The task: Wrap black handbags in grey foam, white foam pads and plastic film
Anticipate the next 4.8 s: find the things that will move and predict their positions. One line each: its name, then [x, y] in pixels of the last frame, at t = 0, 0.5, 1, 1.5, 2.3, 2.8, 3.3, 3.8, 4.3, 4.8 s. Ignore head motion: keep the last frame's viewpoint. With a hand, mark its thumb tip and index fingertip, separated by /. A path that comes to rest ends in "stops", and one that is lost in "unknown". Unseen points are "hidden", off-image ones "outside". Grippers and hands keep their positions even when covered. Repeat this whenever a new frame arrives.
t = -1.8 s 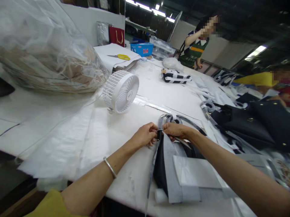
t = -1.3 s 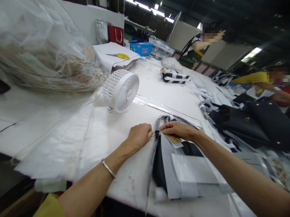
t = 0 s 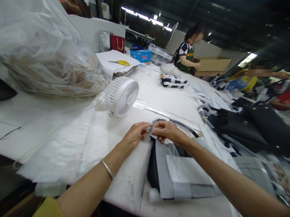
foam-wrapped black handbag: [180, 167] [180, 167] [180, 167] [180, 167] [180, 167] [180, 167] [180, 167] [180, 167] [199, 185] [203, 184]
paper hang tag on string: [155, 133] [154, 130] [154, 127] [153, 129] [151, 132] [151, 131] [147, 126] [146, 139] [142, 147] hidden
left hand: [152, 124]/[152, 126] [155, 128]/[156, 132] [152, 124]/[152, 124] [154, 125]/[154, 127] [149, 132]/[150, 128] [149, 128]/[146, 129] [144, 122]/[141, 121] [153, 131]/[148, 132] [156, 132]/[147, 142] [157, 130]/[147, 130]
right hand: [150, 132]/[154, 130] [149, 134]/[154, 132] [157, 126]/[154, 127] [150, 131]/[149, 127] [152, 127]/[152, 127] [155, 128]/[156, 128] [156, 127]/[154, 125] [154, 131]/[150, 128] outside [213, 190]/[196, 189]

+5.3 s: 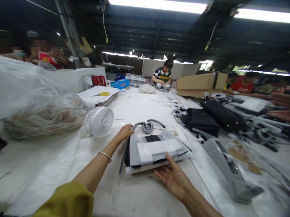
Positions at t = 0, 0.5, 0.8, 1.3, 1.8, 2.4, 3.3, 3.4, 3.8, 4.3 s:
foam-wrapped black handbag: [154, 148] [150, 116] [149, 111] [147, 108] [146, 96] stops
black handbag with gold clasp: [201, 121] [201, 121] [201, 121] [201, 121] [201, 121] [201, 121] [201, 121] [198, 118] [199, 120] [198, 114]
left hand: [136, 129]/[133, 129] [138, 101]/[136, 98] [141, 121]/[142, 115] [152, 153]/[153, 152] unknown
right hand: [165, 152]/[162, 158] [155, 123]/[156, 124] [149, 114]/[149, 117] [144, 114]/[145, 115] [143, 119]/[144, 114] [158, 163]/[151, 150] [210, 121]/[214, 120] [204, 122]/[211, 122] [207, 122]/[210, 128] [207, 112]/[205, 115]

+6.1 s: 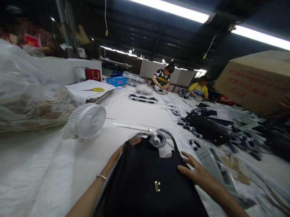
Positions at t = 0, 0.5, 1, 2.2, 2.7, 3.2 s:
black handbag with gold clasp: [152, 180] [154, 191] [152, 183] [156, 184] [159, 193] [154, 191]
left hand: [138, 149]/[142, 144] [141, 135]/[146, 139] unknown
right hand: [179, 165]/[180, 153] [159, 152]/[157, 152] [157, 147]/[157, 134] [160, 159]/[159, 150] outside/[165, 174] outside/[161, 190]

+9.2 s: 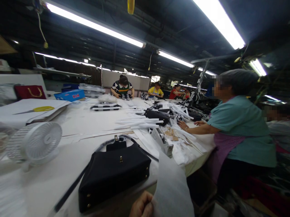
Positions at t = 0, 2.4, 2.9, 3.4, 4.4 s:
thin grey foam sheet: hidden [158, 172] [161, 178] [165, 187] [163, 139]

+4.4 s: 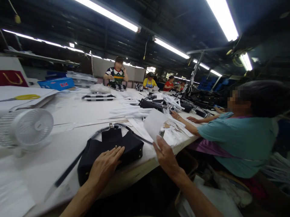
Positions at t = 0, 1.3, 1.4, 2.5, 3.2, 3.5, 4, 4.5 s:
thin grey foam sheet: [155, 124] [135, 148] [138, 146] [118, 144] stops
left hand: [117, 157]/[124, 148] [109, 172]/[117, 158] [115, 172]/[120, 157] [103, 149]/[108, 145] [111, 158]/[113, 149] [112, 159]/[114, 151] [118, 162]/[118, 154] [119, 161]/[119, 152]
right hand: [154, 145]/[151, 136] [133, 162]/[121, 157] [132, 163]/[122, 158] [109, 171]/[102, 159] [121, 156]/[114, 150] [121, 157]/[114, 151] [122, 157]/[115, 151] [123, 157]/[117, 150]

